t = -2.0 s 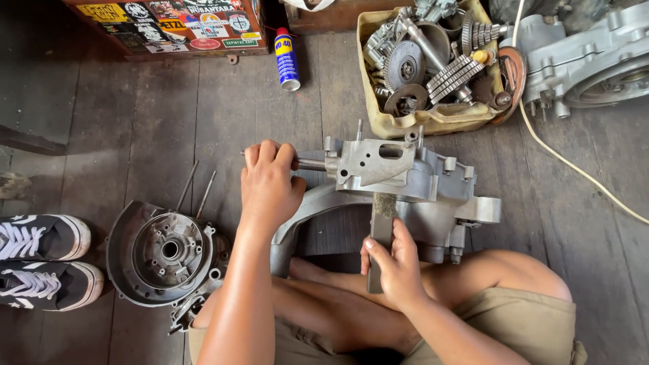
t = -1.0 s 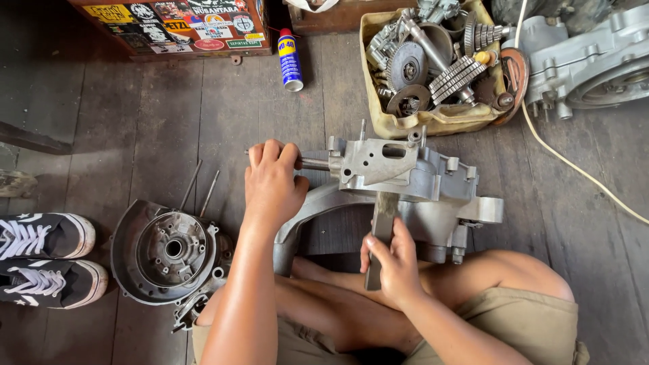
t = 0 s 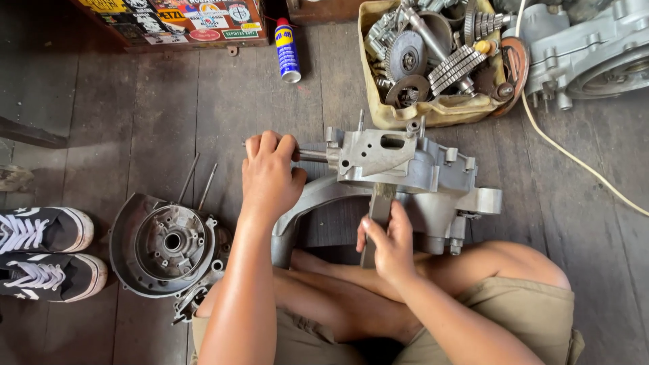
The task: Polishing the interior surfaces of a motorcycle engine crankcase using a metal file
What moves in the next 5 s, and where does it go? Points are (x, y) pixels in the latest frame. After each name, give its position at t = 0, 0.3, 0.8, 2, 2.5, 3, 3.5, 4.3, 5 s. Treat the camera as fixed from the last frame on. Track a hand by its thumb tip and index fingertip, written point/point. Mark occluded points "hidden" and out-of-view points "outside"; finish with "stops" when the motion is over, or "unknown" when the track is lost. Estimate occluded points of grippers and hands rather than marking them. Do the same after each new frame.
flat-handled wire brush: (380, 208) (377, 212) (375, 228) (381, 200) (378, 227) (380, 208) (380, 219) (377, 230) (381, 230)
right hand: (366, 222)/(370, 212) (363, 217)/(368, 207) (358, 237)/(364, 226) (369, 216)/(371, 201) (363, 240)/(365, 226) (363, 219)/(368, 209) (363, 228)/(369, 214) (362, 243)/(365, 228) (367, 242)/(370, 228)

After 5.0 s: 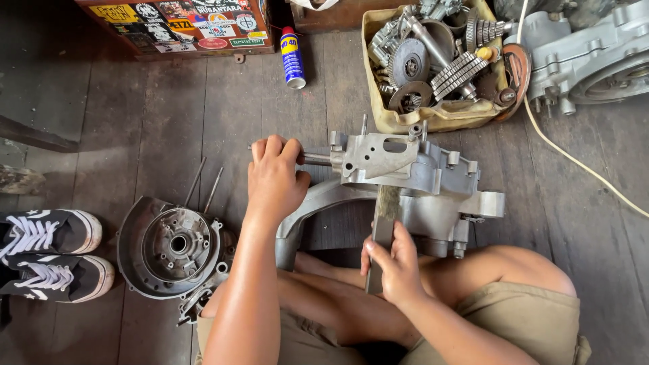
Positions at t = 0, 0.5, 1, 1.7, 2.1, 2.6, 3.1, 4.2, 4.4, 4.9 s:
flat-handled wire brush: (383, 233) (386, 206) (384, 232) (383, 230) (384, 235) (386, 214) (383, 214) (384, 232) (388, 203) (383, 232)
right hand: (370, 245)/(372, 231) (372, 219)/(376, 203) (367, 242)/(371, 226) (370, 243)/(371, 220) (369, 247)/(371, 229) (371, 225)/(374, 206) (365, 225)/(371, 213) (366, 242)/(372, 226) (373, 219)/(377, 204) (370, 242)/(373, 229)

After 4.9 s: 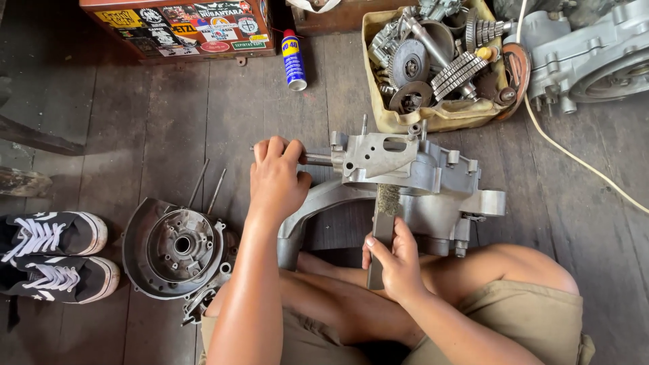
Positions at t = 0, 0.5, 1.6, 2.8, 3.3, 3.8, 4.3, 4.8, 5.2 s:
flat-handled wire brush: (383, 231) (387, 204) (386, 201) (383, 223) (387, 201) (382, 223) (389, 198) (384, 228) (384, 223)
right hand: (370, 241)/(373, 228) (372, 217)/(377, 200) (370, 213)/(377, 203) (367, 232)/(373, 219) (371, 214)/(379, 204) (365, 233)/(372, 223) (374, 212)/(380, 202) (366, 239)/(372, 226) (371, 231)/(374, 220)

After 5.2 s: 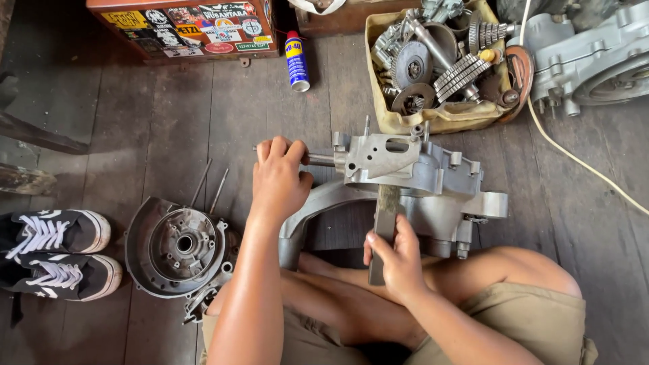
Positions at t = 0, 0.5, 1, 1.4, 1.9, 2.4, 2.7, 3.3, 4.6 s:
flat-handled wire brush: (385, 224) (390, 202) (385, 215) (387, 201) (386, 221) (389, 216) (385, 234) (387, 203) (379, 207)
right hand: (372, 232)/(375, 221) (373, 218)/(380, 207) (368, 226)/(374, 213) (371, 214)/(378, 207) (370, 230)/(373, 216) (376, 232)/(377, 218) (369, 243)/(373, 228) (369, 219)/(377, 213) (368, 232)/(385, 187)

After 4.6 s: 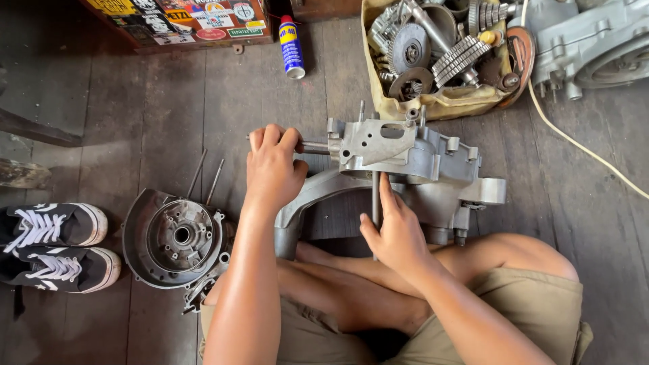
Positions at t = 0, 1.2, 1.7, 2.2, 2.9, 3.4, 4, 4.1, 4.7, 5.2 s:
flat-handled wire brush: (376, 195) (375, 203) (377, 201) (372, 208) (367, 209) (379, 188) (379, 192) (376, 200) (373, 195) (371, 201)
right hand: (365, 220)/(382, 174) (369, 222)/(372, 188) (366, 219)/(364, 199) (362, 226)/(361, 206) (356, 229)/(355, 211) (367, 206)/(367, 187) (370, 209)/(368, 191) (365, 215)/(363, 197) (364, 210)/(362, 192) (360, 217)/(357, 200)

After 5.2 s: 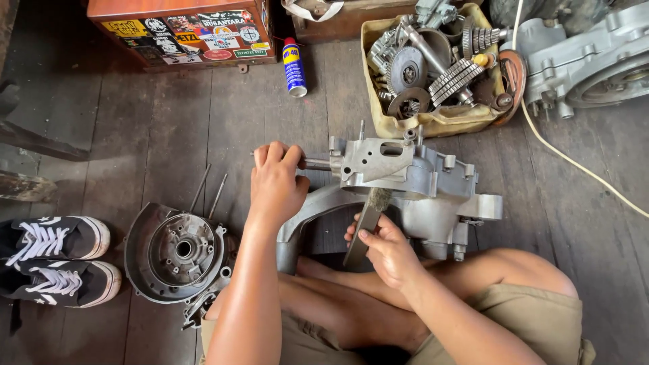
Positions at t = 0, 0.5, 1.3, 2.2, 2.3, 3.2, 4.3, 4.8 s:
flat-handled wire brush: (370, 216) (380, 203) (381, 223) (384, 207) (385, 207) (384, 211) (386, 212) (387, 229)
right hand: (360, 231)/(357, 215) (373, 217)/(370, 201) (366, 231)/(368, 227) (383, 212)/(371, 206) (375, 217)/(368, 217) (372, 217)/(373, 224) (373, 223)/(373, 224) (373, 245)/(374, 237)

